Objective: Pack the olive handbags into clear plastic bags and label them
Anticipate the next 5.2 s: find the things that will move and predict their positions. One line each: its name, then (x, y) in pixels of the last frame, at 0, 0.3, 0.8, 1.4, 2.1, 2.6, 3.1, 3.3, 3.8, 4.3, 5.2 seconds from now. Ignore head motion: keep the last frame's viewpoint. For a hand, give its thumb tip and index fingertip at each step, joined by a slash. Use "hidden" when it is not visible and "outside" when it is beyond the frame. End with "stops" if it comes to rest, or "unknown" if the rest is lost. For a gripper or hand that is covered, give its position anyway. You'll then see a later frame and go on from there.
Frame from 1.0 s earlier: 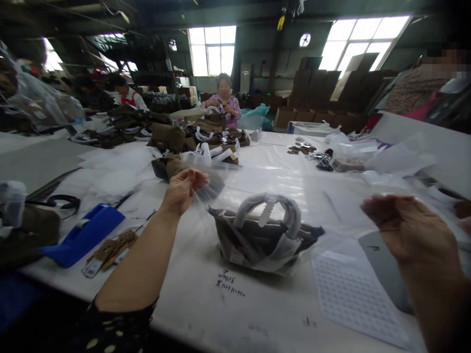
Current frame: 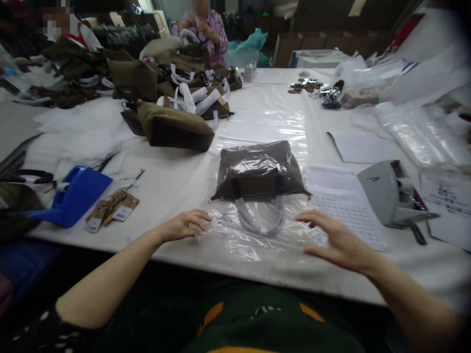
olive handbag with wrapped handles: (258, 175) (258, 175) (259, 180) (261, 177) (263, 169) (260, 174) (256, 180) (256, 178) (260, 180) (267, 212) (263, 200)
clear plastic bag: (258, 199) (256, 198) (263, 207) (267, 204) (264, 187) (270, 208) (260, 203) (264, 206) (265, 204) (266, 229) (263, 210)
left hand: (202, 234)/(206, 233) (203, 220)/(207, 221) (246, 181)/(247, 183) (255, 195)/(257, 182) (259, 192)/(257, 177) (253, 193)/(247, 181) (250, 196)/(242, 183) (251, 194)/(251, 185) (254, 265)/(265, 245) (228, 249)/(232, 258) (254, 226)/(254, 207)
right hand: (303, 254)/(294, 224) (258, 252)/(257, 253) (242, 251)/(242, 258) (373, 243)/(364, 238) (463, 203)/(451, 206) (379, 191)/(386, 199) unknown

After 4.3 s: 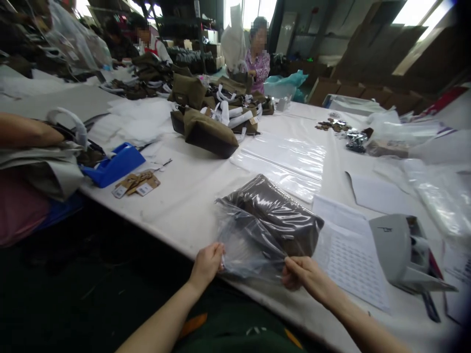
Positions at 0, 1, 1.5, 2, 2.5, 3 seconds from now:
olive handbag with wrapped handles: (269, 221) (268, 210) (262, 206) (256, 203) (266, 209) (265, 213)
clear plastic bag: (263, 233) (265, 217) (262, 212) (258, 208) (261, 217) (260, 217)
left hand: (224, 240)/(225, 250) (253, 229)/(258, 211) unknown
right hand: (284, 253)/(287, 273) (303, 234)/(304, 220) (456, 254)/(458, 252) (438, 288)/(465, 309) (252, 214)/(259, 213) (291, 188)/(298, 179)

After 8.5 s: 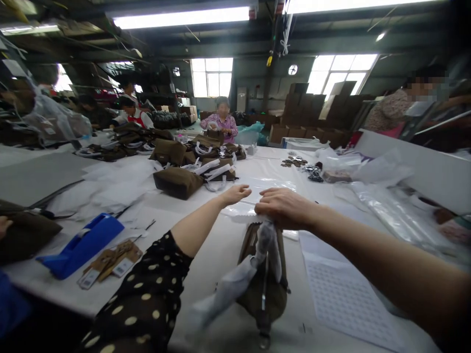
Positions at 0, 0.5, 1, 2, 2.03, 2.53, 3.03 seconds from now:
olive handbag with wrapped handles and tag: (263, 275) (273, 303) (274, 326) (262, 283) (262, 283) (258, 262) (258, 264)
left hand: (253, 192)/(253, 191) (242, 266)/(249, 262) (249, 288)/(239, 267) (253, 282)/(264, 267) (255, 281)/(263, 264) (254, 266)/(254, 243) (255, 266)/(256, 244)
right hand: (266, 218)/(261, 221) outside (311, 291)/(301, 285) (286, 282)/(274, 269) (284, 284)/(269, 273) (258, 272)/(260, 250) (261, 270)/(259, 248)

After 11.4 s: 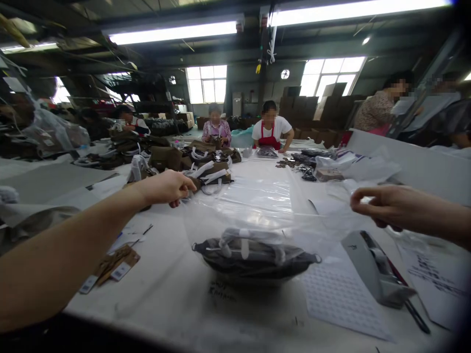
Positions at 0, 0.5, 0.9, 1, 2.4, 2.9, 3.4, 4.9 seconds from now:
olive handbag with wrapped handles and tag: (255, 260) (256, 243) (255, 235) (253, 241) (250, 244) (255, 244) (262, 237) (242, 221)
clear plastic bag: (259, 240) (256, 230) (255, 221) (254, 224) (249, 226) (255, 228) (262, 225) (243, 206)
left hand: (192, 194)/(195, 189) (197, 184)/(195, 179) (202, 176)/(199, 171) (206, 179)/(203, 175) unknown
right hand: (353, 212)/(354, 209) (352, 213)/(335, 195) (329, 203)/(330, 201) (323, 206)/(335, 191) (293, 231)/(293, 236) (299, 232)/(298, 236) (306, 215)/(307, 196) unknown

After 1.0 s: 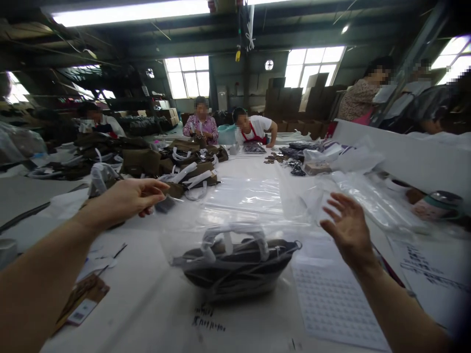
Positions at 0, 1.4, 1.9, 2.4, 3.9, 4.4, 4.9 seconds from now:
olive handbag with wrapped handles and tag: (235, 269) (235, 264) (241, 264) (243, 272) (224, 238) (204, 222) (237, 265)
clear plastic bag: (235, 247) (234, 241) (240, 244) (244, 252) (224, 220) (195, 224) (246, 305)
right hand: (317, 220)/(330, 200) (284, 243)/(285, 248) (290, 245)/(290, 248) (298, 233)/(298, 204) unknown

